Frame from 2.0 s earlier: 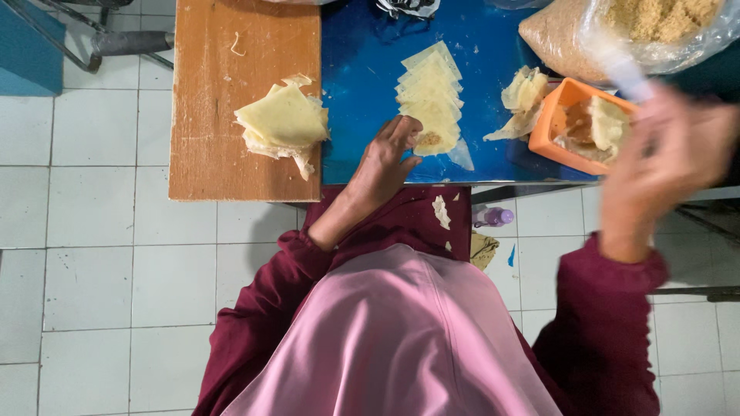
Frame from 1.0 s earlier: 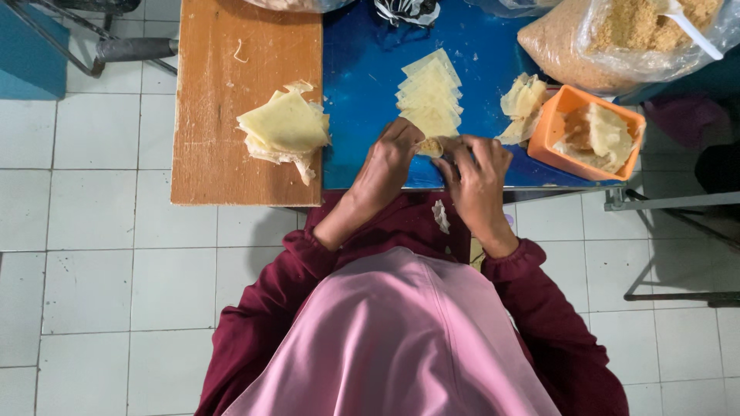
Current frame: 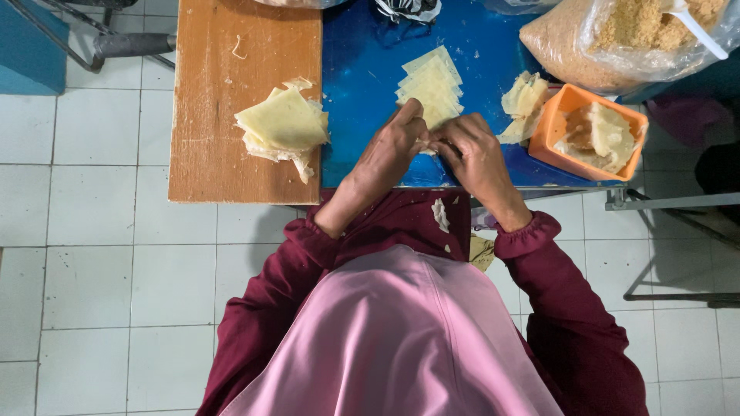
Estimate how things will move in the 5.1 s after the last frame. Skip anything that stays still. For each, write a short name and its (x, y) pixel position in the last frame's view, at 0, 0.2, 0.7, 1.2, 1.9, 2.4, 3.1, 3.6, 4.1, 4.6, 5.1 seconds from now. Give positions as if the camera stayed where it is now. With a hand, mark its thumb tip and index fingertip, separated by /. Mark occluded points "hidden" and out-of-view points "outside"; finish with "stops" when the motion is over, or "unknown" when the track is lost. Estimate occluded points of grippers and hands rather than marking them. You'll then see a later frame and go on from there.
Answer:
white plastic spoon: (696, 29) (696, 29) (696, 29) (696, 29) (696, 29) (683, 18) (636, 45) (595, 72) (446, 138) (617, 76) (664, 33)
thin yellow pastry wrapper: (429, 143) (428, 144) (426, 142) (426, 138) outside hidden hidden hidden hidden hidden hidden
left hand: (425, 145)/(422, 139) (426, 141)/(422, 137) (424, 128)/(421, 130) (424, 140)/(419, 128) (407, 166)/(424, 142) (410, 147)/(407, 132) (408, 143)/(397, 131) (405, 138)/(404, 130) (407, 133)/(406, 119) (417, 153)/(419, 125) (411, 139)/(421, 126)
right hand: (432, 145)/(434, 135) (432, 147)/(435, 138) (430, 142)/(435, 131) (447, 149)/(437, 129) (482, 8)/(486, 11) (704, 45)/(714, 30) (653, 63)/(651, 57) (607, 94)/(608, 83) (469, 146)/(470, 142) (634, 119)/(630, 110) (481, 149)/(483, 138)

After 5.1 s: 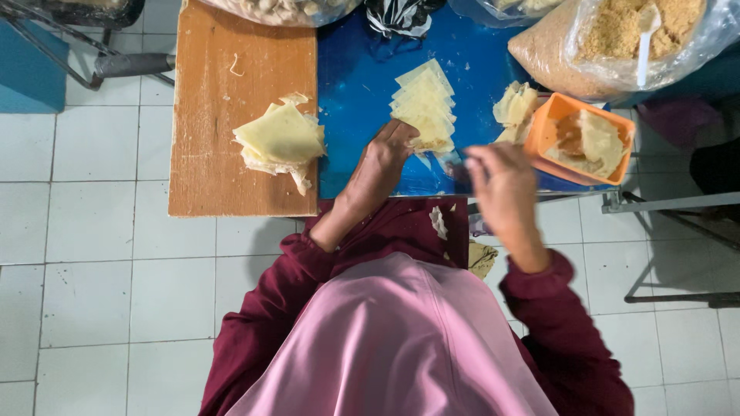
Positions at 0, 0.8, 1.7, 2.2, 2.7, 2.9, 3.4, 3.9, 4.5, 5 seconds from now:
white plastic spoon: (645, 44) (645, 44) (645, 44) (645, 44) (645, 44) (645, 44) (645, 44) (648, 50) (618, 36) (555, 92)
thin yellow pastry wrapper: (431, 135) (425, 138) (424, 139) (422, 139) (420, 134) (419, 119) (420, 104) hidden hidden hidden
left hand: (406, 149)/(416, 136) (414, 137)/(417, 136) (417, 130)/(414, 133) (408, 145)/(414, 128) (402, 163)/(412, 143) (402, 162)/(411, 145) (401, 166)/(413, 148) (402, 161)/(413, 148) (400, 133)/(390, 118) (398, 126)/(396, 123)
right hand: (475, 156)/(477, 146) (432, 140)/(435, 131) (429, 139)/(431, 131) (434, 149)/(431, 133) (437, 146)/(430, 119) (446, 125)/(424, 95) (432, 99)/(422, 88) (668, 36)/(676, 36) (631, 69)/(630, 53) (566, 120)/(565, 99)

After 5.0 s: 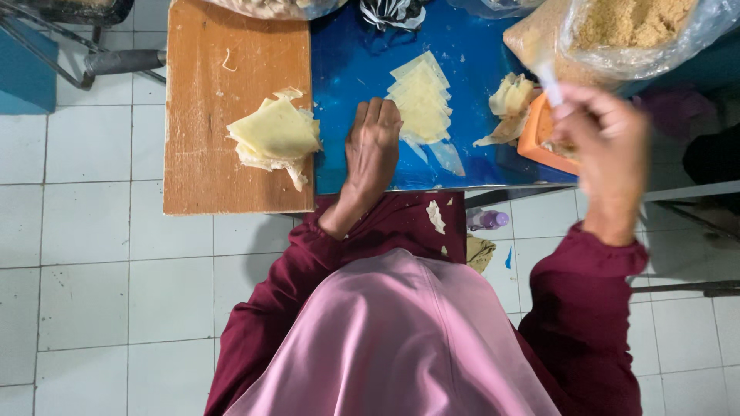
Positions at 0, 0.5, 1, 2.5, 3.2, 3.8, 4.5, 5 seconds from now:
white plastic spoon: (550, 83) (440, 131) (516, 100) (619, 30) stops
thin yellow pastry wrapper: (422, 122) (422, 122) (422, 122) (421, 129) (420, 127) (421, 125) (421, 116) (432, 87)
left hand: (394, 121)/(392, 117) (394, 126)/(392, 115) (385, 125)/(394, 117) (419, 143)/(416, 116) (411, 124)/(414, 120) (416, 113)/(414, 116) (413, 127)/(414, 108) (402, 151)/(420, 118)
right hand: (562, 112)/(560, 90) (466, 150)/(458, 137) (547, 133)/(543, 129) (438, 139)/(436, 131) (427, 127)/(430, 120) (426, 123)/(430, 116) (440, 123)/(433, 96) (437, 81)/(430, 52)

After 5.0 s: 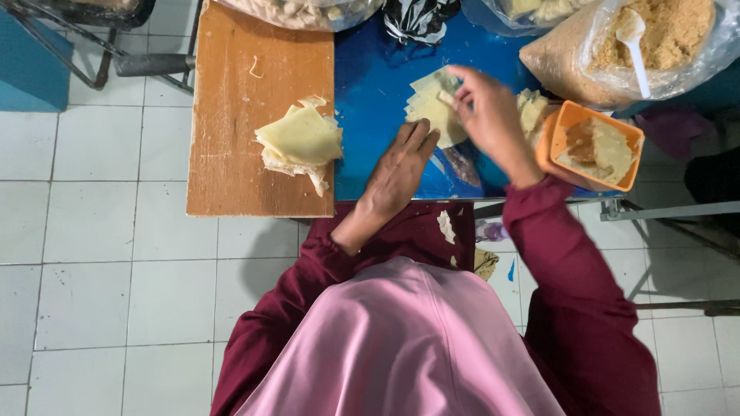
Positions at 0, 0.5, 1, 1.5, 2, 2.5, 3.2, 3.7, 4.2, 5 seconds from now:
white plastic spoon: (635, 51) (635, 51) (628, 67) (559, 93) (454, 134) (655, 58) (652, 51) stops
left hand: (416, 160)/(435, 129) (426, 155)/(435, 130) (416, 131)/(405, 116) (413, 125)/(412, 124) (420, 120)/(418, 115) (427, 134)/(427, 116) (429, 133)/(433, 112) (432, 144)/(434, 118) (435, 151)/(436, 124) (423, 119)/(429, 117)
right hand: (452, 94)/(446, 65) (649, 80)/(665, 71) (645, 95)/(640, 81) (577, 120)/(572, 105) (484, 154)/(473, 141) (655, 106)/(652, 89) (467, 135)/(473, 134) (464, 133)/(469, 132) (451, 140)/(448, 127) (444, 125)/(443, 118)

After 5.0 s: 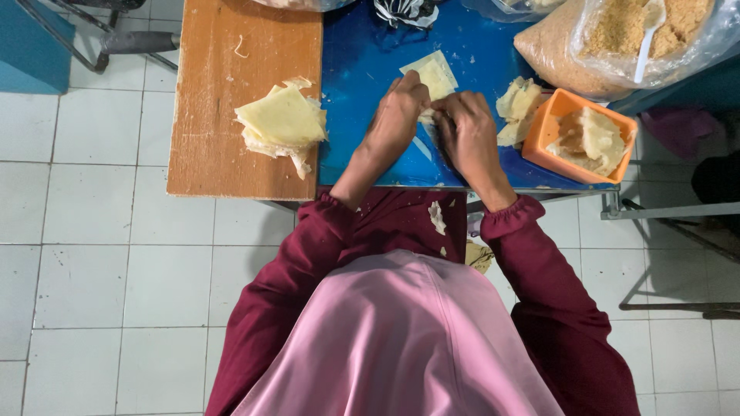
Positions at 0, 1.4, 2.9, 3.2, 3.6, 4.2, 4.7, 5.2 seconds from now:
white plastic spoon: (647, 39) (647, 39) (639, 49) (621, 52) (549, 76) (448, 109) (680, 37) (647, 37)
thin yellow pastry wrapper: (428, 116) (437, 85) hidden hidden hidden hidden hidden hidden
left hand: (416, 107)/(422, 105) (410, 135)/(424, 113) (413, 113)/(404, 96) (410, 111)/(400, 94) (407, 108)/(396, 91) (399, 99)/(399, 95) (400, 104)/(402, 93) (404, 101)/(407, 99)
right hand: (437, 113)/(436, 106) (457, 89)/(440, 52) (661, 85)/(657, 70) (635, 87)/(639, 62) (563, 109)/(565, 88) (480, 131)/(469, 114) (685, 90)/(680, 69) (459, 118)/(465, 112)

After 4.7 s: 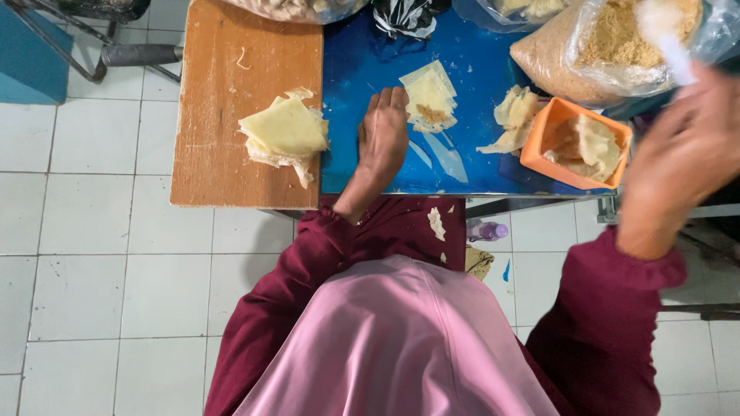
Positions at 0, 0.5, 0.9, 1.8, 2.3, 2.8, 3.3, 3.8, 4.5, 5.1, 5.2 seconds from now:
white plastic spoon: (671, 46) (639, 46) stops
thin yellow pastry wrapper: (430, 112) (430, 112) (432, 118) (434, 113) (431, 109) (430, 107) (428, 107) (429, 107) (434, 81) hidden hidden
left hand: (399, 113)/(400, 102) (403, 109)/(406, 107) (417, 109)/(416, 98) (426, 123)/(427, 109) (419, 98)/(426, 97) (423, 93)/(426, 90) (420, 100)/(420, 101) (423, 101)/(422, 98) (408, 132)/(419, 102) (423, 82)/(405, 64) (419, 77)/(406, 61)
right hand: (677, 98)/(671, 77) (457, 125)/(463, 120) (453, 116)/(454, 112) (446, 108)/(446, 104) (437, 107)/(441, 102) (438, 103)/(438, 97) (430, 113)/(437, 103) (436, 108)/(437, 98) (446, 82)/(426, 49) (648, 1)/(646, 1) (662, 30)/(659, 32)

